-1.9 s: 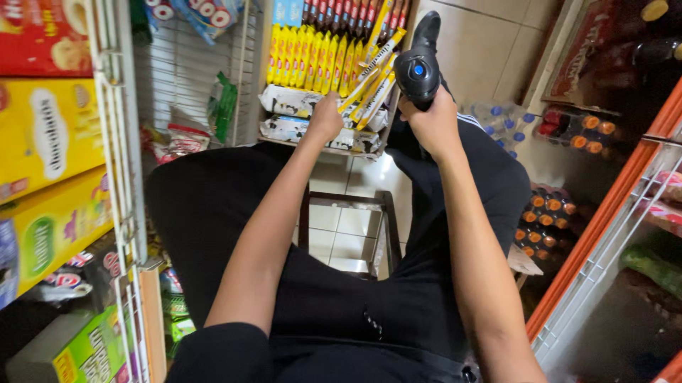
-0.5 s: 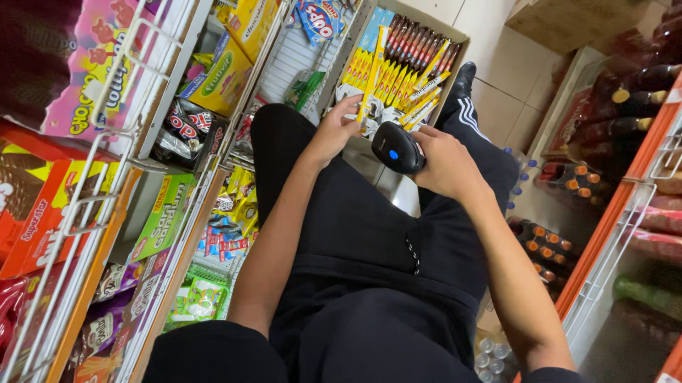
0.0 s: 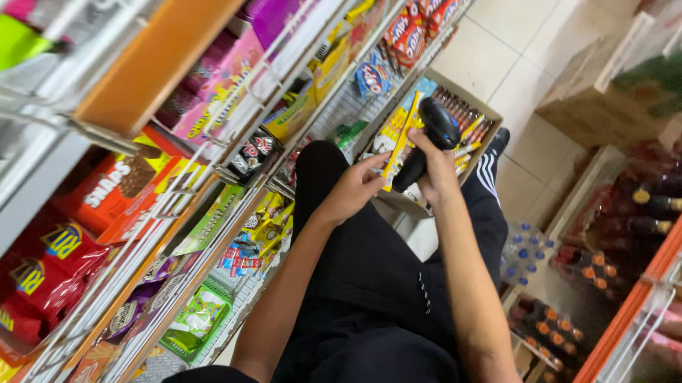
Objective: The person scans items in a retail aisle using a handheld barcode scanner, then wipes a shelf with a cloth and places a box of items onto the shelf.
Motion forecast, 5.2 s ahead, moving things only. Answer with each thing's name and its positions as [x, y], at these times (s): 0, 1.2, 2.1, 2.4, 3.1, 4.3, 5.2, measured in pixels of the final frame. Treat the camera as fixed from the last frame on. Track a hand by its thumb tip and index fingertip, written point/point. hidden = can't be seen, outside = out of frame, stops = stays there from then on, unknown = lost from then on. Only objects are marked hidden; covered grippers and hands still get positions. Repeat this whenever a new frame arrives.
black handheld barcode scanner: [435, 128] [396, 74] [401, 83] [399, 87] [438, 113] [478, 138] [425, 130]
yellow wafer stick packet: [402, 140] [348, 14] [348, 7] [352, 3] hidden hidden hidden
yellow wafer stick packet: hidden hidden hidden hidden hidden [436, 161] [389, 143]
left hand: [386, 182]/[392, 155] [334, 38]/[334, 25] [338, 18]/[331, 3] [329, 23]/[335, 13] [383, 107]/[385, 97] [417, 174]/[416, 165] [396, 156]/[388, 129]
right hand: [412, 133]/[419, 129] [378, 78]/[376, 78] [383, 88]/[382, 88] [381, 92]/[381, 93] [422, 122]/[421, 120] [463, 147]/[472, 144] [398, 147]/[406, 130]

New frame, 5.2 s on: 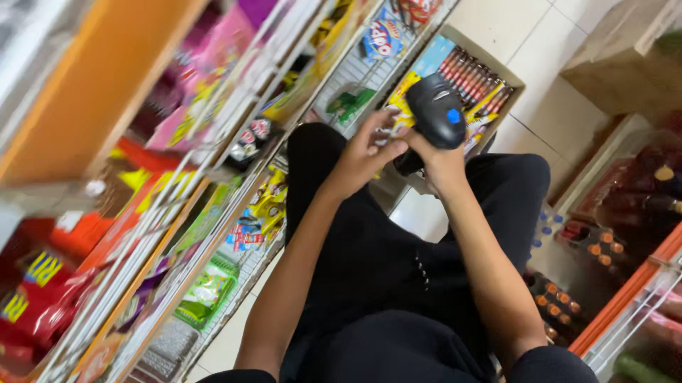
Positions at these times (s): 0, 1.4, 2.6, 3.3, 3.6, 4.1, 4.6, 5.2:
black handheld barcode scanner: [435, 114] [396, 203] [403, 20] [421, 36] [415, 40] [420, 50] [516, 98] [508, 115]
yellow wafer stick packet: [392, 130] [317, 76] outside outside outside outside hidden hidden
yellow wafer stick packet: [487, 100] [487, 100] [487, 100] [487, 100] [487, 100] [487, 100] [472, 107] [460, 113]
left hand: [400, 144]/[392, 111] [326, 94]/[308, 74] [346, 15]/outside [339, 24]/[347, 2] [338, 32]/outside [345, 30]/outside [412, 116]/[418, 82] [428, 148]/[430, 143]
right hand: [402, 135]/[413, 114] [387, 221]/[407, 212] [385, 56]/[393, 49] [402, 67]/[406, 64] [397, 71]/[404, 65] [402, 81]/[410, 72] [493, 115]/[497, 111] [494, 127]/[499, 123]

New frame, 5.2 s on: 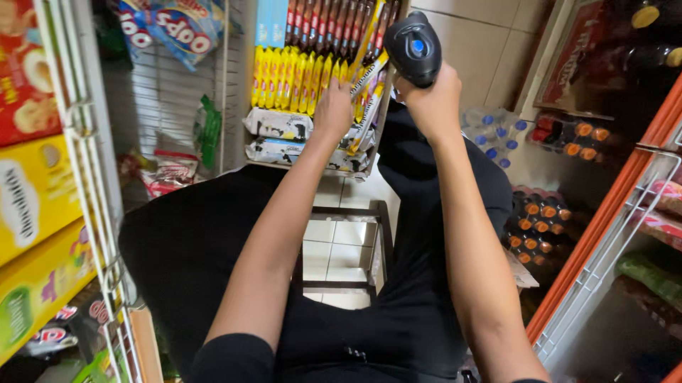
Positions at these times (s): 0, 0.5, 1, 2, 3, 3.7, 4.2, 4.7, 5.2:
black handheld barcode scanner: [413, 50] [408, 51] [382, 75] [363, 234] [336, 311] [329, 318] [249, 347] [225, 349] [230, 330]
yellow wafer stick packet: [365, 39] [365, 46] [288, 96] [308, 270] [273, 260] [243, 275] hidden hidden outside
left hand: [344, 105]/[346, 96] [355, 74]/[345, 65] [296, 98]/[294, 79] [304, 259]/[299, 241] [285, 247]/[270, 233] [264, 262]/[247, 245] outside outside outside
right hand: [399, 77]/[406, 67] [391, 74]/[400, 68] [367, 112]/[366, 92] [320, 254]/[331, 236] [347, 330]/[346, 316] [329, 334]/[336, 322] [247, 364]/[236, 344] [221, 367]/[212, 350] [231, 352]/[215, 329]

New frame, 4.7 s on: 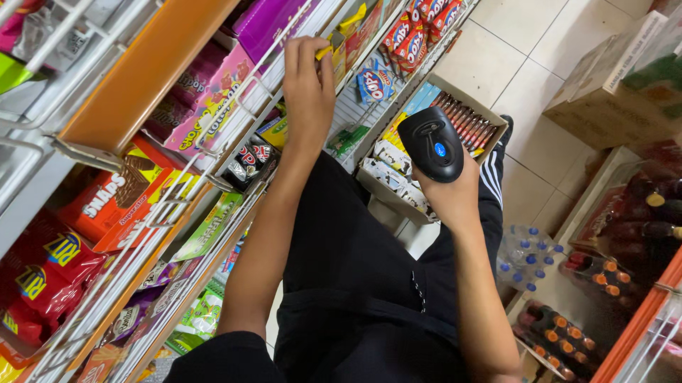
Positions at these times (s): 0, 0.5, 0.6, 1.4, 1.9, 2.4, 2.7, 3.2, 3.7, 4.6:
black handheld barcode scanner: [432, 145] [430, 145] [430, 145] [445, 140] [501, 149] [487, 154] [485, 150] [478, 153] [486, 150] [459, 160]
yellow wafer stick packet: [460, 155] [460, 155] [460, 155] [460, 155] [460, 155] [460, 155] [454, 156] [456, 156] [452, 125] [433, 178]
left hand: [327, 54]/[324, 43] [321, 54]/[333, 43] [324, 54]/[331, 46] [358, 78]/[357, 54] [420, 171]/[422, 152] [426, 185]/[424, 177] [426, 184]/[428, 177] [430, 179]/[427, 173] [421, 146]/[425, 141] [411, 186]/[413, 172]
right hand: [414, 163]/[423, 146] [414, 166]/[424, 142] [413, 165]/[424, 141] [429, 159]/[443, 138] [487, 163]/[490, 160] [480, 165]/[487, 161] [476, 160]/[485, 155] [470, 163]/[480, 158] [478, 163]/[485, 158] [431, 170]/[440, 161]

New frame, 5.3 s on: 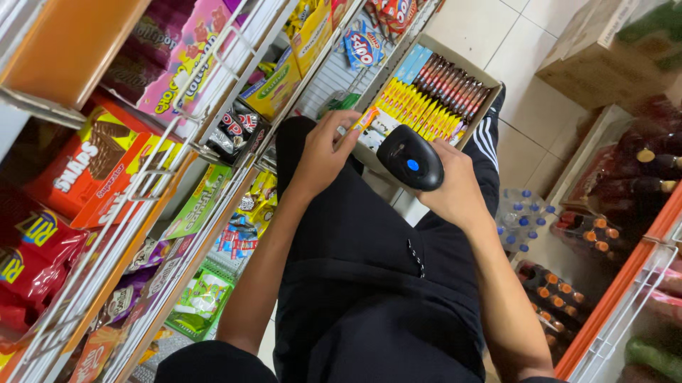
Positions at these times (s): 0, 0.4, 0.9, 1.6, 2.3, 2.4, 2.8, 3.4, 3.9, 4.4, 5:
black handheld barcode scanner: [410, 159] [410, 150] [406, 124] [410, 122] [402, 119] [402, 120] [401, 125] [398, 119] [321, 19] outside outside
yellow wafer stick packet: [364, 120] [339, 128] [295, 15] outside hidden hidden hidden hidden hidden outside outside
left hand: [356, 132]/[357, 115] [345, 138]/[346, 119] [307, 43]/[297, 17] [308, 6]/outside [327, 51]/[327, 32] [334, 51]/[332, 38] [333, 53]/[335, 36] [333, 57]/[330, 22] [363, 66]/[356, 37] [350, 49]/[356, 10] [333, 46]/[330, 32]
right hand: [412, 182]/[418, 156] [401, 173]/[409, 153] [386, 147]/[393, 139] [393, 144]/[399, 136] [388, 141]/[393, 136] [387, 143]/[393, 137] [385, 147]/[391, 141] [382, 142]/[389, 130] [326, 42]/[327, 10] outside outside

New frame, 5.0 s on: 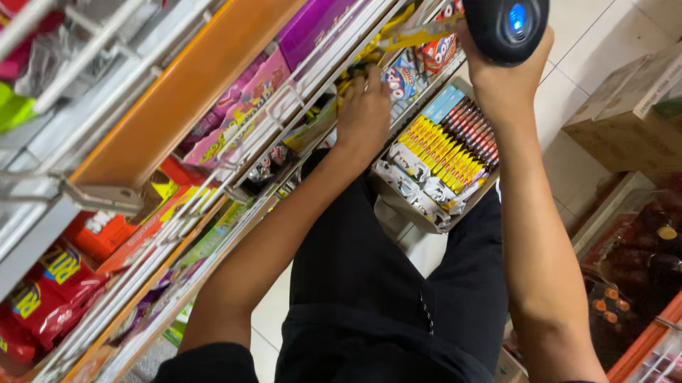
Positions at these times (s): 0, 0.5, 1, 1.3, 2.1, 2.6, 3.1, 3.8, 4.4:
black handheld barcode scanner: [507, 23] [489, 21] [421, 31] [411, 40] [451, 87] [501, 165] [507, 175] [505, 160] [468, 195]
yellow wafer stick packet: hidden hidden hidden hidden hidden hidden [460, 195] [457, 160] [416, 174]
left hand: [380, 102]/[379, 87] [387, 106]/[388, 94] [379, 103]/[380, 78] [382, 100]/[385, 74] [379, 96]/[377, 48] [437, 148]/[445, 125] [446, 208]/[442, 199] [450, 164]/[454, 161] [416, 172]/[417, 167]
right hand: [468, 30]/[503, 18] [463, 27]/[480, 17] [428, 48]/[434, 20] [402, 61]/[411, 35] [430, 105]/[433, 101] [493, 182]/[502, 172] [498, 188]/[505, 185] [492, 177]/[497, 171] [451, 216]/[472, 182]

